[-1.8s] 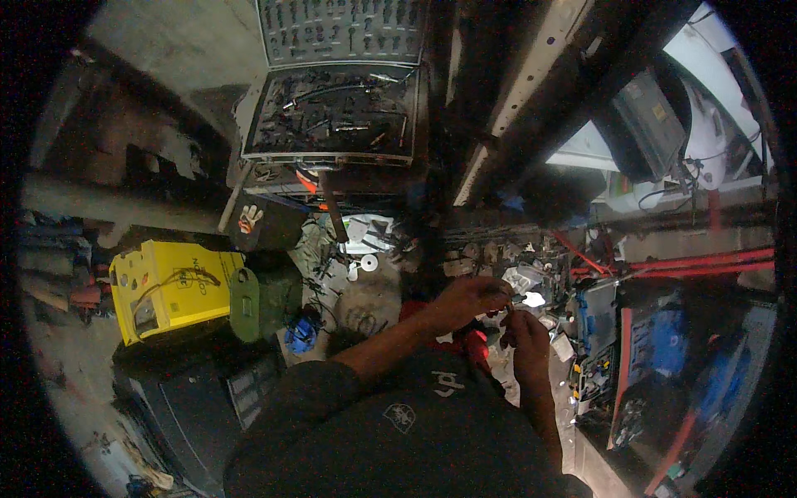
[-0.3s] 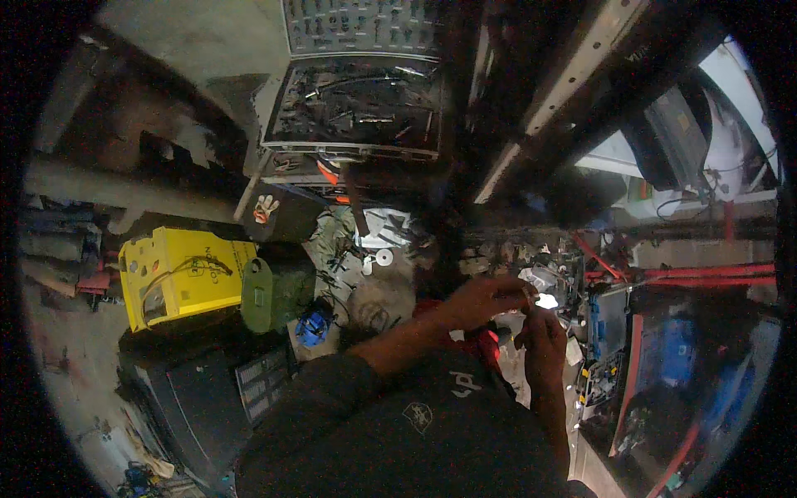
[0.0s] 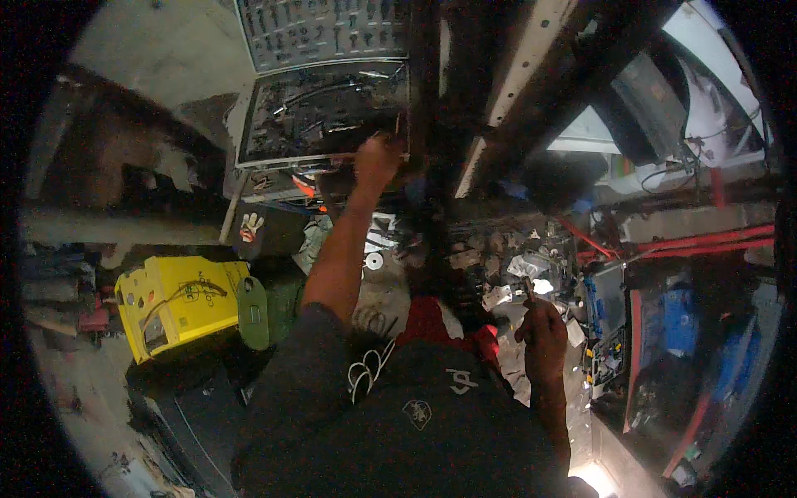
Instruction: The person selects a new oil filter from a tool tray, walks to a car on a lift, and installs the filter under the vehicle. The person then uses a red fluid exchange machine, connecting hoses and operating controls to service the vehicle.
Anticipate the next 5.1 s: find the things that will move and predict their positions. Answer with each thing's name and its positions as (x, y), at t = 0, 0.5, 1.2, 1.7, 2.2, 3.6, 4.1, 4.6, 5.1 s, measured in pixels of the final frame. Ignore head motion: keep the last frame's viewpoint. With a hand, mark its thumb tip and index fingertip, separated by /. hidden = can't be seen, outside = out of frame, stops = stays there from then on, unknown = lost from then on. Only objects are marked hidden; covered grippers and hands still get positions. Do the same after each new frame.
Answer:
slim silver glow plug: (528, 289) (542, 302) (627, 296) (697, 405) (695, 422) (692, 413) (693, 412) (701, 405) (701, 402)
silver tubular adapter: (397, 124) (451, 161) (581, 272) (693, 393) (698, 418) (694, 415) (695, 416) (710, 426) (709, 429)
left hand: (400, 138)/(394, 143) (397, 125)/(390, 130) (554, 269)/(570, 260) (678, 381)/(704, 391) (684, 403)/(707, 414) (677, 408)/(696, 407) (679, 408)/(699, 407) (691, 418)/(711, 424) (719, 430)/(724, 424)
right hand: (540, 304)/(525, 309) (548, 318)/(536, 317) (635, 320)/(640, 301) (696, 418)/(707, 403) (691, 429)/(705, 417) (690, 423)/(704, 406) (692, 422)/(705, 405) (705, 417)/(711, 397) (719, 401)/(720, 379)

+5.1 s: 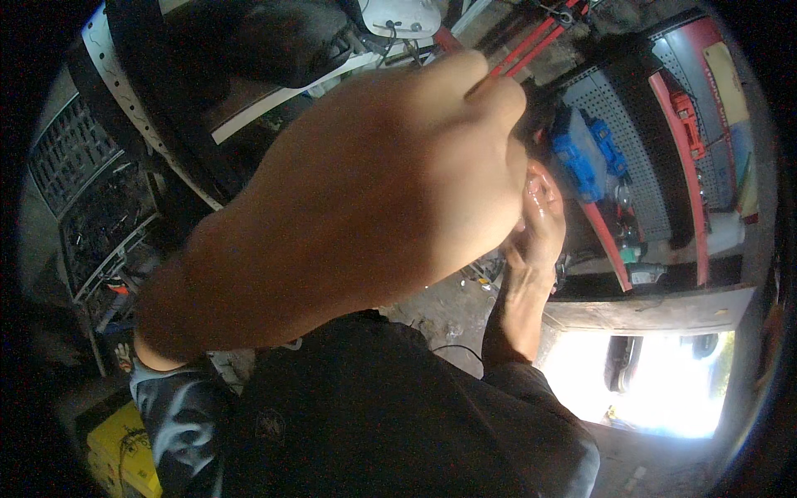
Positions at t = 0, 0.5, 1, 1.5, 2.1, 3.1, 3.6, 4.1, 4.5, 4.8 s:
slim silver glow plug: (501, 191) (502, 188) (504, 185) (503, 196) (499, 192) (281, 220) (227, 243) (167, 212) (138, 195) (142, 202)
silver tubular adapter: (486, 190) (496, 193) (505, 196) (490, 225) (489, 218) (257, 226) (229, 243) (182, 224) (155, 212) (139, 205)
left hand: (480, 174)/(473, 159) (488, 173)/(477, 159) (464, 254)/(472, 225) (444, 272)/(457, 251) (440, 269)/(443, 240) (255, 237)/(251, 226) (215, 238)/(223, 239) (150, 194)/(148, 200) (154, 209)/(150, 207) (129, 236)/(131, 238)
right hand: (532, 175)/(512, 159) (526, 169)/(508, 155) (510, 188)/(493, 170) (500, 199)/(476, 180) (499, 195)/(476, 175) (309, 217)/(309, 216) (245, 244)/(248, 246) (289, 259)/(292, 260) (286, 265)/(291, 268) (296, 264)/(302, 268)

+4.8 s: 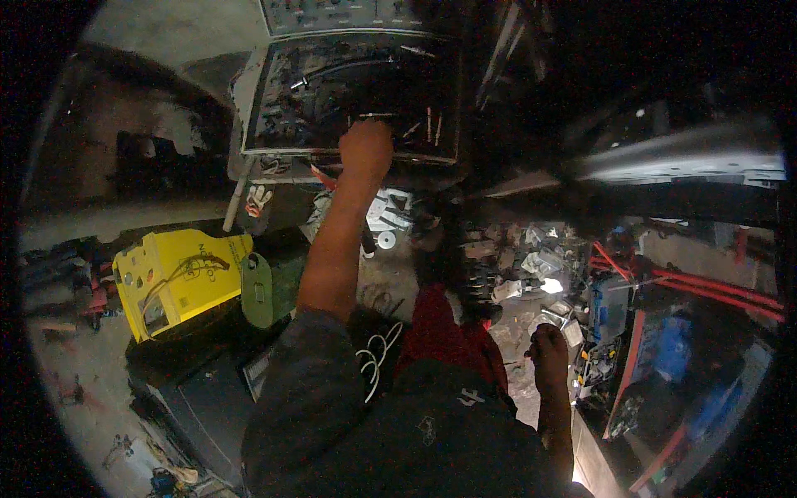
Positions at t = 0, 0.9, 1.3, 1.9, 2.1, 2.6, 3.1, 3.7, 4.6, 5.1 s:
small metal threaded fitting: hidden hidden hidden (603, 457) (590, 482) outside hidden hidden hidden hidden
black cylindrical adapter: hidden (383, 122) (520, 270) (604, 452) (591, 475) (566, 493) (511, 422) (475, 332) (452, 335) (447, 335)
left hand: (379, 135)/(379, 137) (390, 137)/(386, 126) (510, 286)/(512, 248) (592, 454)/(618, 446) (578, 474)/(603, 465) (553, 494)/(579, 485) (488, 433)/(517, 420) (367, 150)/(369, 131) (359, 101)/(362, 88) (387, 130)/(401, 122)
right hand: (541, 331)/(536, 329) (544, 336)/(542, 334) (562, 332)/(562, 323) (595, 458)/(606, 453) (583, 483)/(591, 478) outside/(560, 494) (507, 424)/(516, 409) (473, 337)/(467, 337) (449, 340)/(445, 343) (444, 339)/(442, 341)

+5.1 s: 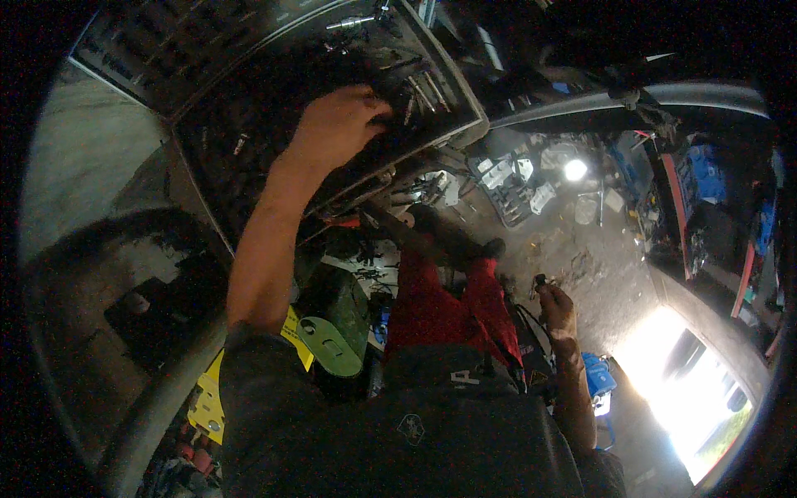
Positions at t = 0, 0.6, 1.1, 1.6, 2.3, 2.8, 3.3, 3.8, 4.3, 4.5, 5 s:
black cylindrical adapter: (540, 281) (541, 284) (539, 278) (541, 277) (530, 285) (559, 298) (578, 303) (595, 309) (618, 321) (625, 327) (620, 317)
long black cylindrical adapter: hidden hidden hidden (366, 109) (473, 211) (546, 311) (567, 314) (578, 322) (607, 343) (614, 355) (590, 290)
left hand: (375, 127)/(384, 109) (391, 110)/(427, 99) (361, 121)/(371, 104) (355, 127)/(363, 99) (440, 242)/(441, 209) (543, 318)/(550, 298) (562, 322)/(572, 306) (570, 331)/(584, 311) (597, 352)/(616, 335) (603, 361)/(626, 347) (592, 302)/(596, 269)
right hand: (542, 288)/(538, 289) (541, 292)/(537, 293) (541, 287)/(535, 287) (543, 288)/(537, 286) (534, 299)/(525, 293) (561, 312)/(546, 310) (580, 316)/(566, 305) (595, 321)/(582, 314) (615, 334)/(607, 325) (620, 341)/(616, 327) (615, 333)/(606, 322)

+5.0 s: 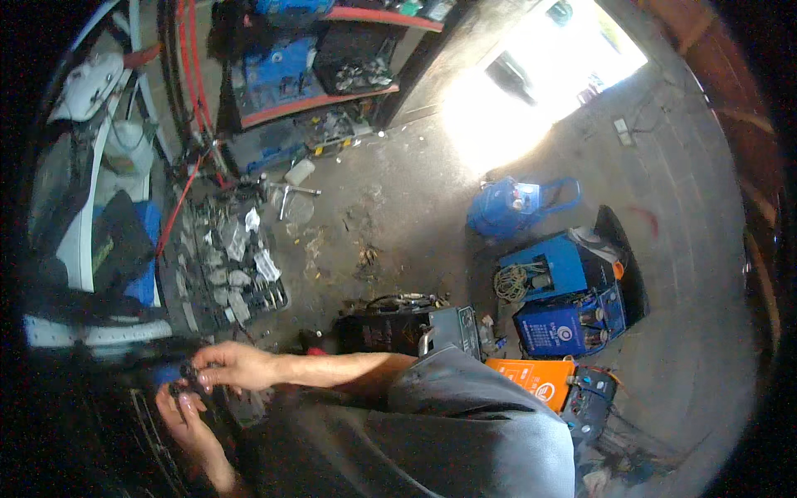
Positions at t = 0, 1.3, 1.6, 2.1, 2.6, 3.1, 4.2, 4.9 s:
black cylindrical adapter: (189, 372) (224, 370) (223, 376) (205, 375) (201, 388) (204, 391) hidden hidden
long black cylindrical adapter: (178, 390) (203, 400) (205, 406) (194, 402) (193, 404) (198, 406) (156, 434) hidden
left hand: (181, 394)/(169, 379) (213, 399)/(186, 385) (213, 405)/(186, 389) (205, 406)/(178, 388) (205, 407)/(180, 388) (209, 412)/(185, 395) (156, 429)/(150, 432) (164, 430)/(154, 430)
right hand: (202, 378)/(201, 379) (224, 382)/(210, 371) (220, 385)/(205, 374) (217, 382)/(202, 368) (216, 391)/(196, 376) (213, 394)/(198, 382) (232, 350)/(239, 336) (221, 269)/(218, 261)

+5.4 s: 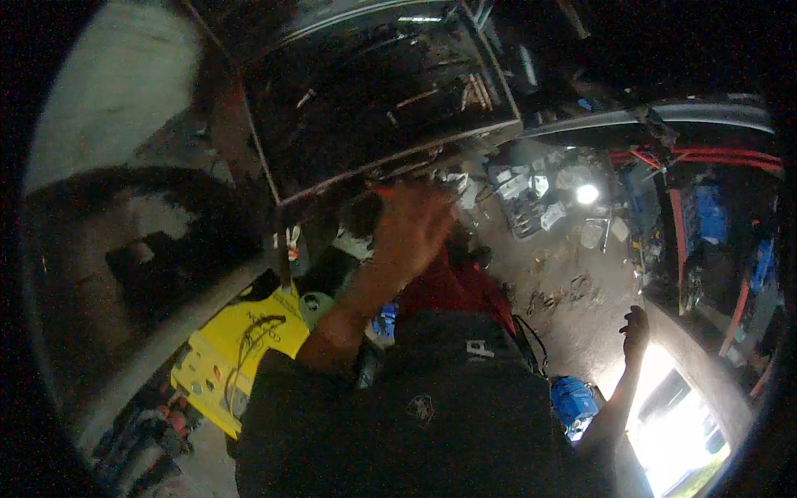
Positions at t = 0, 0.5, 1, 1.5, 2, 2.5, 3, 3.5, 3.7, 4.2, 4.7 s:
small metal threaded fitting: hidden hidden hidden hidden hidden hidden hidden hidden hidden (669, 397) (666, 414)
black stepped adapter: hidden hidden (340, 50) (372, 107) (432, 123) (451, 134) (615, 206) (700, 307) (700, 335) (675, 391) (669, 408)
left hand: (452, 212)/(451, 192) (384, 92)/(379, 72) (344, 59)/(338, 46) (354, 117)/(374, 78) (402, 124)/(435, 73) (411, 134)/(463, 95) (603, 216)/(626, 176) (690, 321)/(708, 297) (690, 342)/(707, 332) (669, 392)/(679, 392) (669, 406)/(671, 408)
right hand: (626, 321)/(626, 309) (593, 325)/(594, 318) (586, 325)/(585, 318) (586, 313)/(586, 304) (583, 316)/(584, 309) (581, 315)/(583, 308) (581, 321)/(583, 314) (614, 333)/(613, 327) (644, 349)/(646, 344) (665, 400)/(668, 398) (668, 411)/(667, 414)

